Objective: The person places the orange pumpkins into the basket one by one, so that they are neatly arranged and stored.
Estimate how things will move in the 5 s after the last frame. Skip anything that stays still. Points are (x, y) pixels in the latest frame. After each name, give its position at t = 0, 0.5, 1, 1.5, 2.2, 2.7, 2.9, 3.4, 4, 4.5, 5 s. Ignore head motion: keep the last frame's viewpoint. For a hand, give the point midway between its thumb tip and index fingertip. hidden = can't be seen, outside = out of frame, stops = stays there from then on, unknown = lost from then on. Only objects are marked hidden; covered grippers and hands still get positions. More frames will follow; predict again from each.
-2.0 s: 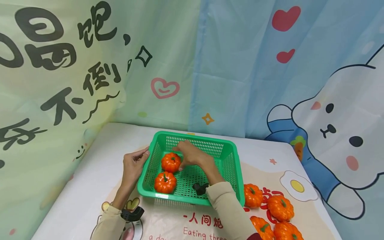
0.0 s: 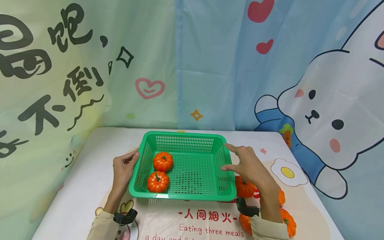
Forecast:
right hand: (227, 154) (238, 161) (245, 174) (247, 180) (248, 182) stops

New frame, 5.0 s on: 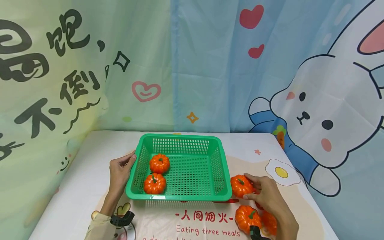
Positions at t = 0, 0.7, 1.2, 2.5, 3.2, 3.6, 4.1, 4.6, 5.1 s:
small orange pumpkin: (241, 186) (242, 186) (242, 185) (246, 182) (243, 180) (238, 180) (231, 178) (222, 177) (215, 178)
right hand: (245, 183) (247, 183) (248, 182) (252, 179) (249, 177) (244, 177) (237, 175) (228, 174) (220, 174)

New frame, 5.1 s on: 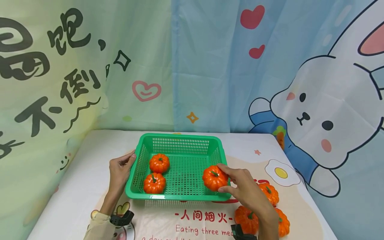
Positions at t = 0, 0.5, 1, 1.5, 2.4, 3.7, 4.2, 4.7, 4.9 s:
small orange pumpkin: (215, 178) (209, 178) (204, 179) (198, 180) (191, 181) (180, 183) (179, 184) stops
right hand: (220, 174) (215, 175) (209, 175) (203, 176) (195, 178) (185, 179) stops

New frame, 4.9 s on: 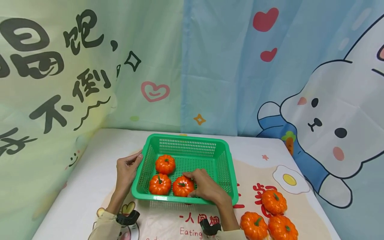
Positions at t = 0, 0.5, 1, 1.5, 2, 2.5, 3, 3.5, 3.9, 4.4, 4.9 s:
right hand: (190, 182) (190, 183) (195, 181) (210, 174) (238, 172) (266, 178) (275, 185) (279, 194) (278, 197) (278, 196) (277, 193)

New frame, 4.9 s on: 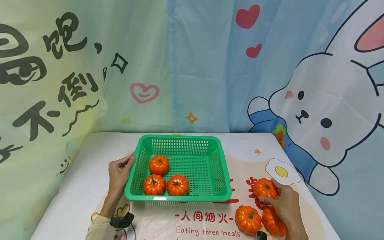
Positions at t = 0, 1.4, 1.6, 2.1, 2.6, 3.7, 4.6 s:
small orange pumpkin: (265, 190) (262, 184) (262, 183) (259, 182) (255, 182) (248, 178) (237, 174)
right hand: (270, 185) (266, 180) (266, 180) (263, 178) (259, 179) (252, 175) (241, 172)

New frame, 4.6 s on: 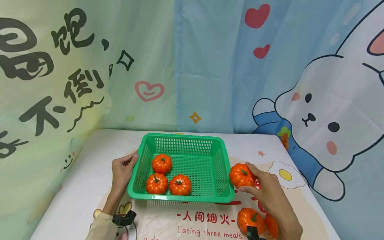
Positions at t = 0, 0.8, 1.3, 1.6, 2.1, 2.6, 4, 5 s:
small orange pumpkin: (242, 176) (230, 169) (221, 167) (215, 165) (207, 163) (199, 161) (189, 156) (186, 156)
right hand: (244, 174) (233, 166) (224, 163) (219, 162) (210, 161) (203, 158) (191, 155) (190, 154)

